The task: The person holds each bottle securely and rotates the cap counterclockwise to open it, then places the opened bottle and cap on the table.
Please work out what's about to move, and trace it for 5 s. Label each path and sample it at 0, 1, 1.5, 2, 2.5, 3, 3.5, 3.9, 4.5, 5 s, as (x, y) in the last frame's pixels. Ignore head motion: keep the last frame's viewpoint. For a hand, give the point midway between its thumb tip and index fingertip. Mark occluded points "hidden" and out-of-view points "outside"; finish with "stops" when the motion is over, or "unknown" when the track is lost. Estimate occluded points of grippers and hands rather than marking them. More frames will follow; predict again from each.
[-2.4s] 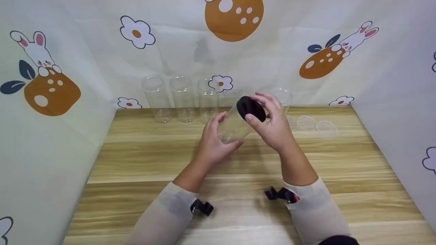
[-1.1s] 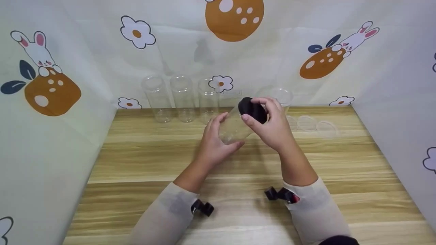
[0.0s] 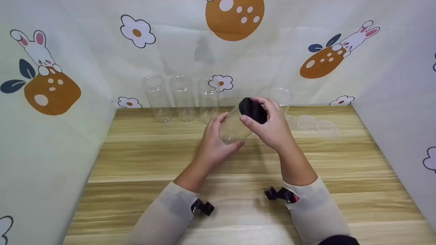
wide clear plastic jar: (238, 123) (238, 123) (235, 123) (232, 118) (236, 110) (237, 106) stops
black lid with white lining: (253, 111) (253, 112) (256, 108) (277, 116) (312, 129) (322, 141) stops
left hand: (233, 130) (233, 131) (231, 129) (227, 125) (231, 118) (232, 114) (230, 113) (229, 113) (228, 116) (229, 122)
right hand: (243, 110) (245, 112) (251, 106) (275, 113) (308, 126) (321, 140) (321, 144) (315, 129) (295, 107) (279, 99)

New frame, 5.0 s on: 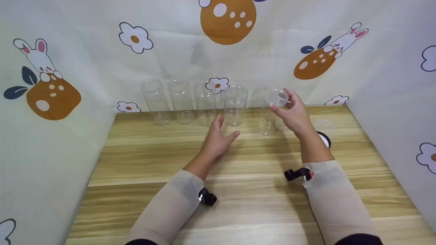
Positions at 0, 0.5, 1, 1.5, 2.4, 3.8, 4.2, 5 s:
tall clear plastic bottle: (272, 114) (257, 121) (239, 124) (235, 127) stops
clear plastic screw cap: (277, 98) (266, 102) (249, 106) (245, 110) (248, 115) stops
left hand: (226, 124) (230, 128) (232, 130) (232, 132) (232, 136) stops
right hand: (274, 99) (261, 104) (246, 109) (242, 113) (241, 115) stops

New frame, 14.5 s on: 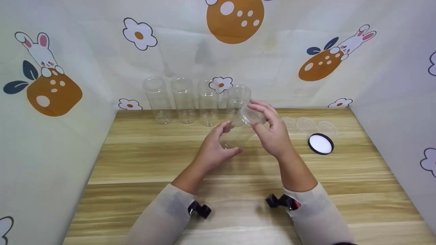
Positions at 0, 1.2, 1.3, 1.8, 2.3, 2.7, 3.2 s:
tall clear plastic bottle: (239, 130) (237, 129) (236, 128) (246, 126) (262, 115) (268, 108) (269, 104)
clear plastic screw cap: (253, 114) (260, 111) (262, 111) (288, 118) (300, 137) (296, 142) (296, 142)
left hand: (235, 137) (233, 136) (233, 136) (244, 130) (258, 123) (261, 116) (262, 112)
right hand: (247, 116) (254, 110) (256, 109) (281, 116) (294, 134) (294, 140) (294, 144)

